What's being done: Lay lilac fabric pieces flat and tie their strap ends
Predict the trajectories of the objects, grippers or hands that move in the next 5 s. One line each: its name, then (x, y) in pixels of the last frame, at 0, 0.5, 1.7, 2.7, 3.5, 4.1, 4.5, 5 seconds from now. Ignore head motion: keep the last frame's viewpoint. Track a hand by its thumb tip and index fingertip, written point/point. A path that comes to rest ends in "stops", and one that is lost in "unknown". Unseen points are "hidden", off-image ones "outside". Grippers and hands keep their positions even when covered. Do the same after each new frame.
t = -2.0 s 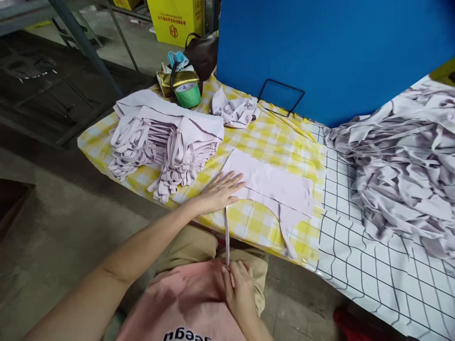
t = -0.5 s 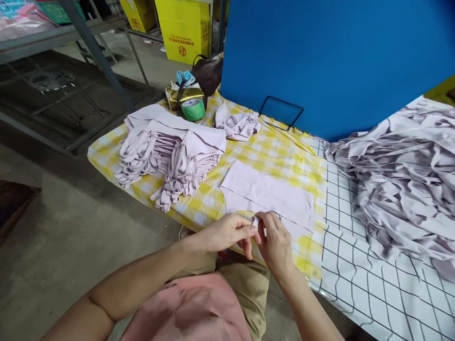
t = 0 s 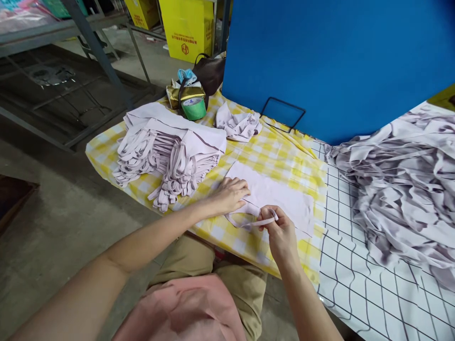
left hand: (244, 200)/(249, 198) (252, 195)/(250, 195) (254, 196)/(249, 195) (254, 196)/(248, 195) (254, 195)/(249, 194) (245, 197)/(250, 197) (246, 193)/(248, 198) (242, 200)/(253, 186)
right hand: (263, 210)/(261, 216) (265, 201)/(256, 199) (263, 197)/(254, 195) (260, 195)/(252, 195) (256, 189)/(253, 192) (258, 218)/(254, 209) (230, 253)/(233, 239) (230, 257)/(234, 240)

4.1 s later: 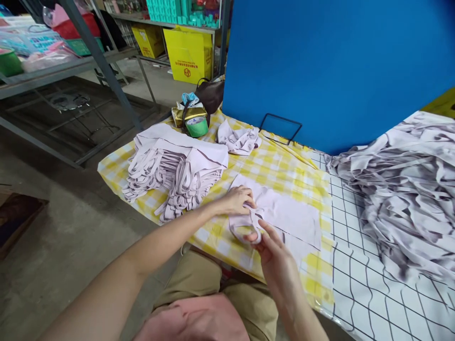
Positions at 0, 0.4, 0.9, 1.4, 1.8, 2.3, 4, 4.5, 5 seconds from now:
lilac strappy fabric top: (274, 208) (276, 213) (276, 213) (276, 213) (271, 211) (267, 211) (187, 146) (182, 147) (182, 147)
left hand: (250, 210)/(254, 209) (250, 206)/(252, 211) (247, 213)/(257, 198) (269, 229)/(278, 211) (289, 246)/(296, 224) (240, 197)/(245, 183) (161, 120)/(155, 124) (170, 138)/(174, 128) (190, 136)/(192, 128)
right hand: (263, 232)/(259, 222) (237, 269)/(240, 254) (237, 274)/(241, 255) (294, 294)/(301, 283) (303, 291)/(303, 290) (297, 225)/(298, 211) (222, 143)/(221, 138) (234, 160)/(237, 151) (383, 207)/(388, 197)

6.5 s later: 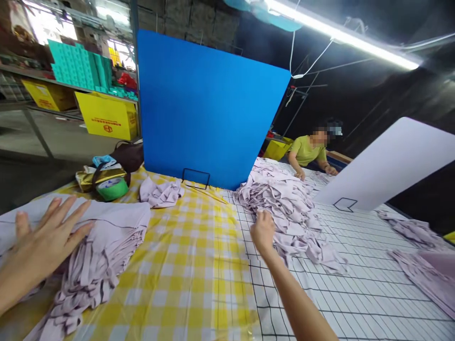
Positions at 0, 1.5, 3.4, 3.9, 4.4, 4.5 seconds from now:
lilac strappy fabric top: hidden (217, 299) (232, 276) hidden (208, 319) (205, 312)
right hand: (251, 219)/(248, 215) (227, 239)/(234, 244) (284, 257)/(274, 242) unknown

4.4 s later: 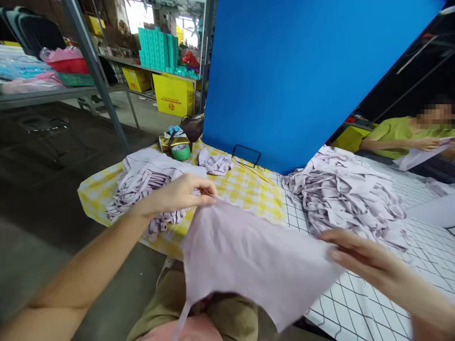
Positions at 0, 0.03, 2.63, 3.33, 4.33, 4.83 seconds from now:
lilac strappy fabric top: (256, 258) (252, 254) (249, 236) (242, 223) stops
left hand: (214, 204)/(213, 206) (216, 203)/(216, 205) (219, 206)/(216, 204) (220, 197)/(224, 182) (262, 258)/(268, 244) (262, 258)/(268, 244)
right hand: (313, 245)/(308, 238) (313, 245)/(308, 238) (288, 227)/(284, 222) (276, 218)/(279, 210) (263, 323)/outside outside

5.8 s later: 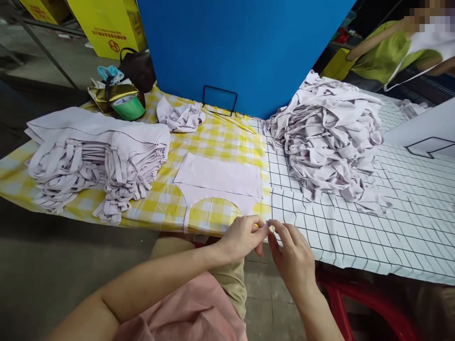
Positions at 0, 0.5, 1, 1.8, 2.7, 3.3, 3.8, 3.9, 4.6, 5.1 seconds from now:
left hand: (277, 225)/(265, 238) (260, 213)/(256, 224) (234, 189)/(234, 192) (238, 188)/(237, 189) (236, 188)/(235, 189) (233, 193)/(238, 190) (228, 194)/(243, 191) (227, 193)/(244, 189) (228, 194)/(244, 187) (231, 201)/(245, 194)
right hand: (274, 232)/(267, 224) (264, 217)/(255, 215) (253, 195)/(248, 195) (246, 188)/(239, 188) (245, 187)/(240, 189) (245, 195)/(244, 193) (235, 203)/(241, 200) (232, 201)/(237, 204) (233, 197)/(238, 196) (253, 241)/(257, 235)

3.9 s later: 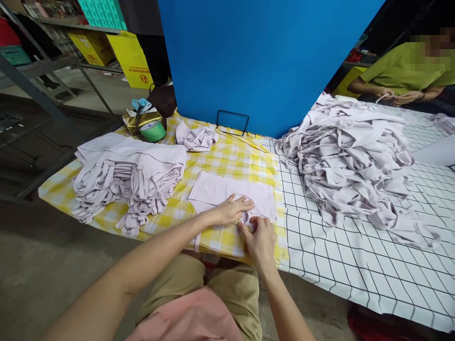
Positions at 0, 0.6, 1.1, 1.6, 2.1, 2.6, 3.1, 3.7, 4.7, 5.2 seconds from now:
lilac strappy fabric top: (232, 194) (233, 194) (233, 196) (232, 199) (230, 200) (222, 200) (226, 197) (232, 195) (233, 193) (236, 193)
left hand: (238, 212)/(256, 208) (239, 213)/(256, 207) (243, 220)/(257, 214) (213, 208)/(229, 195) (208, 214)/(215, 201) (207, 215)/(216, 202) (210, 223)/(212, 222) (205, 219)/(205, 224) (212, 203)/(210, 205) (215, 198)/(216, 200)
right hand: (243, 221)/(249, 224) (245, 217)/(250, 216) (267, 267)/(270, 260) (222, 275)/(223, 267) (201, 290)/(198, 297) (204, 300)/(190, 295) (210, 219)/(211, 236) (214, 222)/(212, 224) (221, 203)/(216, 207) (224, 197)/(220, 200)

